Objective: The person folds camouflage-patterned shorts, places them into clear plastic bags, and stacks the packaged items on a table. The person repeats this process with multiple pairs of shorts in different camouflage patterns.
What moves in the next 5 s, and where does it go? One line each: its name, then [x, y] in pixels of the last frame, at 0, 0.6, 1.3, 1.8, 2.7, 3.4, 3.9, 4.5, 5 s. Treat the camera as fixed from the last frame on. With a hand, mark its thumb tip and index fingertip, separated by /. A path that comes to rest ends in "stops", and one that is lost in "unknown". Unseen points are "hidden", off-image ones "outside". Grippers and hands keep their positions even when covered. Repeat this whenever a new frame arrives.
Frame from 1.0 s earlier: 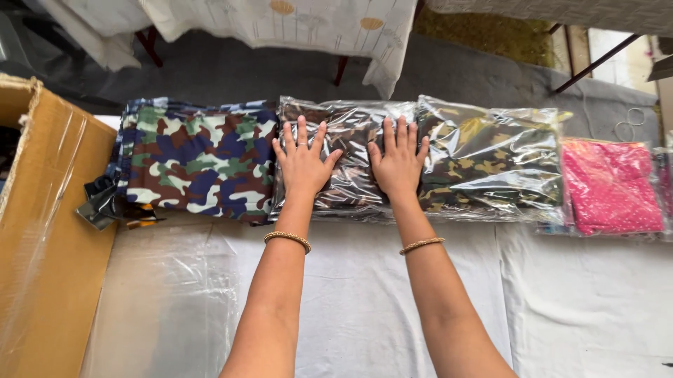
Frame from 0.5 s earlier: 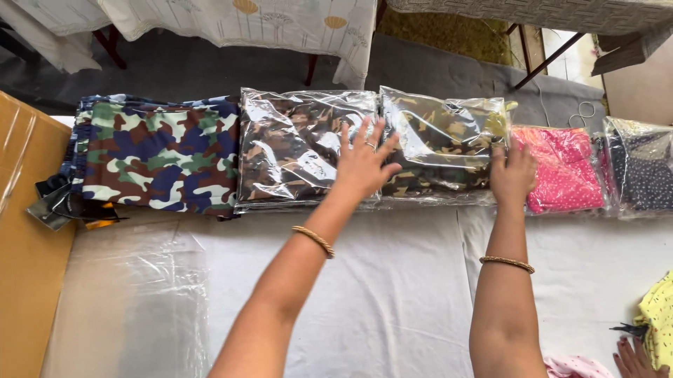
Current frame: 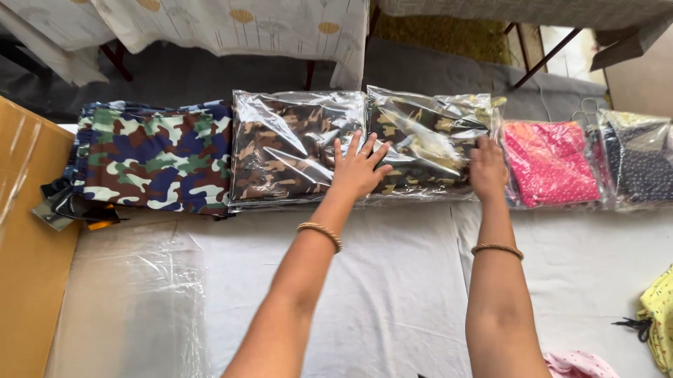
clear plastic bag: [131, 307] [131, 307] [131, 307] [141, 352] [326, 328] [265, 312] [281, 308] [283, 311] [274, 337]
left hand: [390, 167]/[385, 143] [273, 356]/[271, 323] [224, 330]/[202, 304] [160, 330]/[149, 315] [267, 365]/[256, 334] [292, 363]/[299, 340] [288, 355]/[296, 337] [266, 338]/[265, 337] outside
right hand: [476, 148]/[491, 131] [414, 250]/[419, 234] outside/[267, 365] outside/[246, 376] [310, 348]/[297, 351] outside/[293, 374] outside outside [272, 335]/[278, 312]

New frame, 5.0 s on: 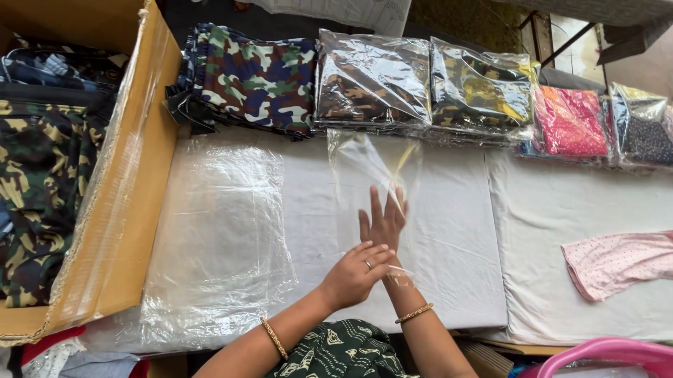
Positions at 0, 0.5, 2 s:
clear plastic bag: [375, 200] [374, 229] [319, 222]
folded navy, green and brown camouflage shorts: [259, 80] [259, 80] [302, 130]
left hand: [379, 271]/[388, 267] [359, 255]/[361, 237] [328, 250]/[351, 229]
right hand: [362, 211]/[374, 187] [356, 303]/[350, 285] [334, 140]/[333, 133]

